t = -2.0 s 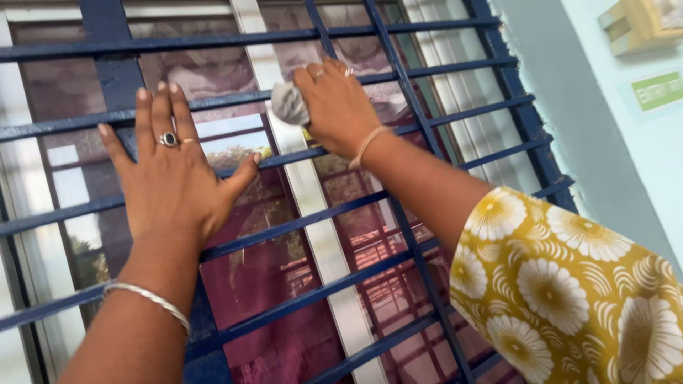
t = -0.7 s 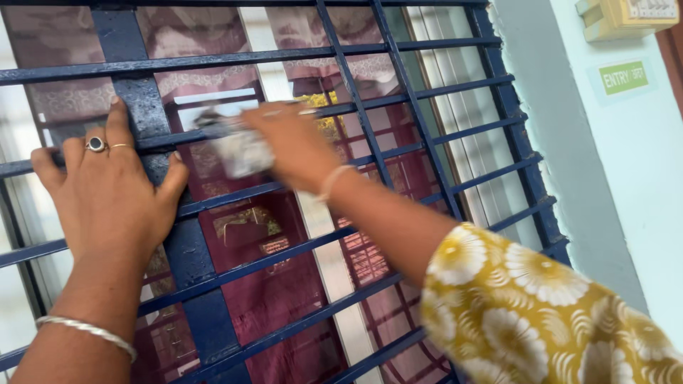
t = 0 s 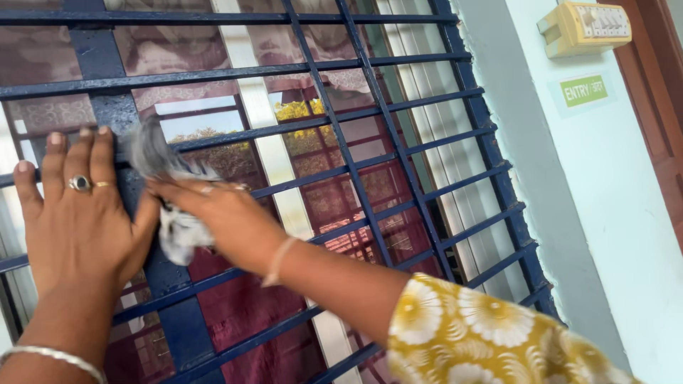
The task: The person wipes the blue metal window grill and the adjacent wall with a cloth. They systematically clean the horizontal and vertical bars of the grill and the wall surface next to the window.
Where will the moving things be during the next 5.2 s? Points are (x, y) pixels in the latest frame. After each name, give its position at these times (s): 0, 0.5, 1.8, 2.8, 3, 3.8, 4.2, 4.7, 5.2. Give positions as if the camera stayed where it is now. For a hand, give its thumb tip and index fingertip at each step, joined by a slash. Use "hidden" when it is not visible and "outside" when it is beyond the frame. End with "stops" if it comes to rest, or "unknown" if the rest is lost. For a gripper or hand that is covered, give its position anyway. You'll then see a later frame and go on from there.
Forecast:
white and blue striped cloth: (176, 197) (176, 227) (250, 254) (221, 292) (265, 329) (169, 356) (338, 330) (357, 334) (320, 267)
left hand: (151, 189)/(95, 132) (170, 236)/(120, 179) (156, 260)/(104, 214) (142, 289)/(115, 255) (156, 308)/(117, 272) (144, 383)/(110, 342) (178, 381)/(133, 343) (336, 309)/(311, 297) (320, 304)/(304, 308)
right hand: (190, 222)/(160, 190) (176, 237)/(162, 189) (273, 259)/(246, 215) (241, 302)/(216, 277) (282, 332)/(266, 300) outside/(150, 379) (355, 340)/(340, 303) (377, 356)/(352, 332) (332, 281)/(330, 243)

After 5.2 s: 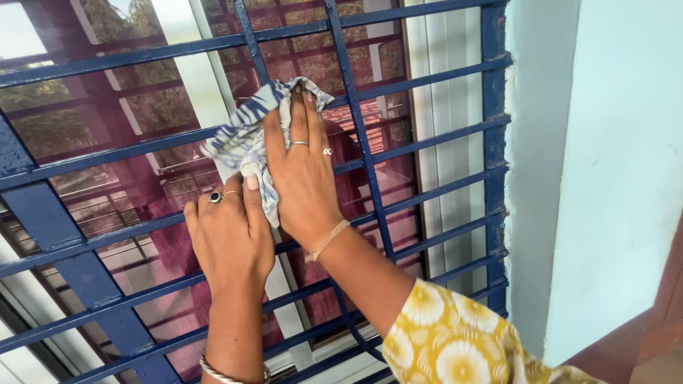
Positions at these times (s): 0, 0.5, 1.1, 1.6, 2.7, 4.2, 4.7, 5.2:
white and blue striped cloth: (256, 139) (250, 113) (297, 183) (292, 154) (333, 265) (337, 283) (335, 305) (342, 314)
left hand: (251, 182)/(243, 182) (258, 185)/(245, 179) (259, 180)/(258, 181) (267, 186)/(255, 186) (320, 258)/(300, 243) (323, 316)/(304, 290) (333, 315)/(313, 293) (330, 311)/(311, 280)
right hand: (273, 157)/(272, 108) (267, 118)/(276, 107) (313, 213)/(304, 189) (302, 158)/(298, 124) (336, 254)/(331, 243) (328, 292)/(324, 264) (355, 297)/(352, 284) (345, 316)/(336, 290)

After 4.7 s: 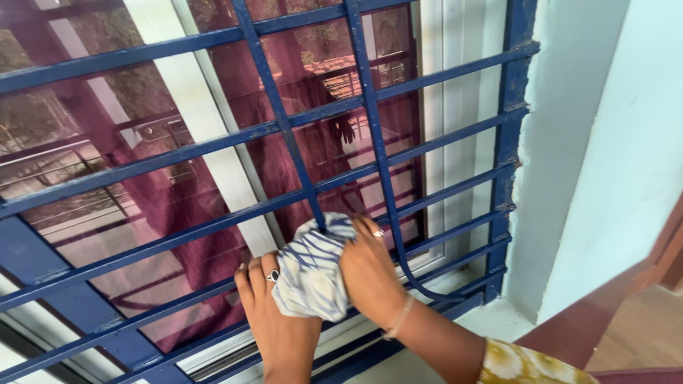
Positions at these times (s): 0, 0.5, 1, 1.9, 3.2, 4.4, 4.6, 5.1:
white and blue striped cloth: (314, 269) (321, 280) (437, 210) (380, 231) (403, 219) (393, 207) (391, 225) (391, 231)
left hand: (311, 279)/(289, 257) (308, 275)/(287, 243) (341, 247)/(314, 224) (363, 229)/(357, 216) (363, 237)/(357, 212) (368, 244)/(355, 211) (368, 245)/(358, 209) (371, 231)/(361, 200)
right hand: (336, 260)/(332, 246) (325, 282)/(315, 254) (446, 194)/(440, 186) (391, 230)/(389, 224) (412, 207)/(414, 206) (396, 195)/(405, 197) (397, 213)/(401, 207) (395, 215)/(394, 209)

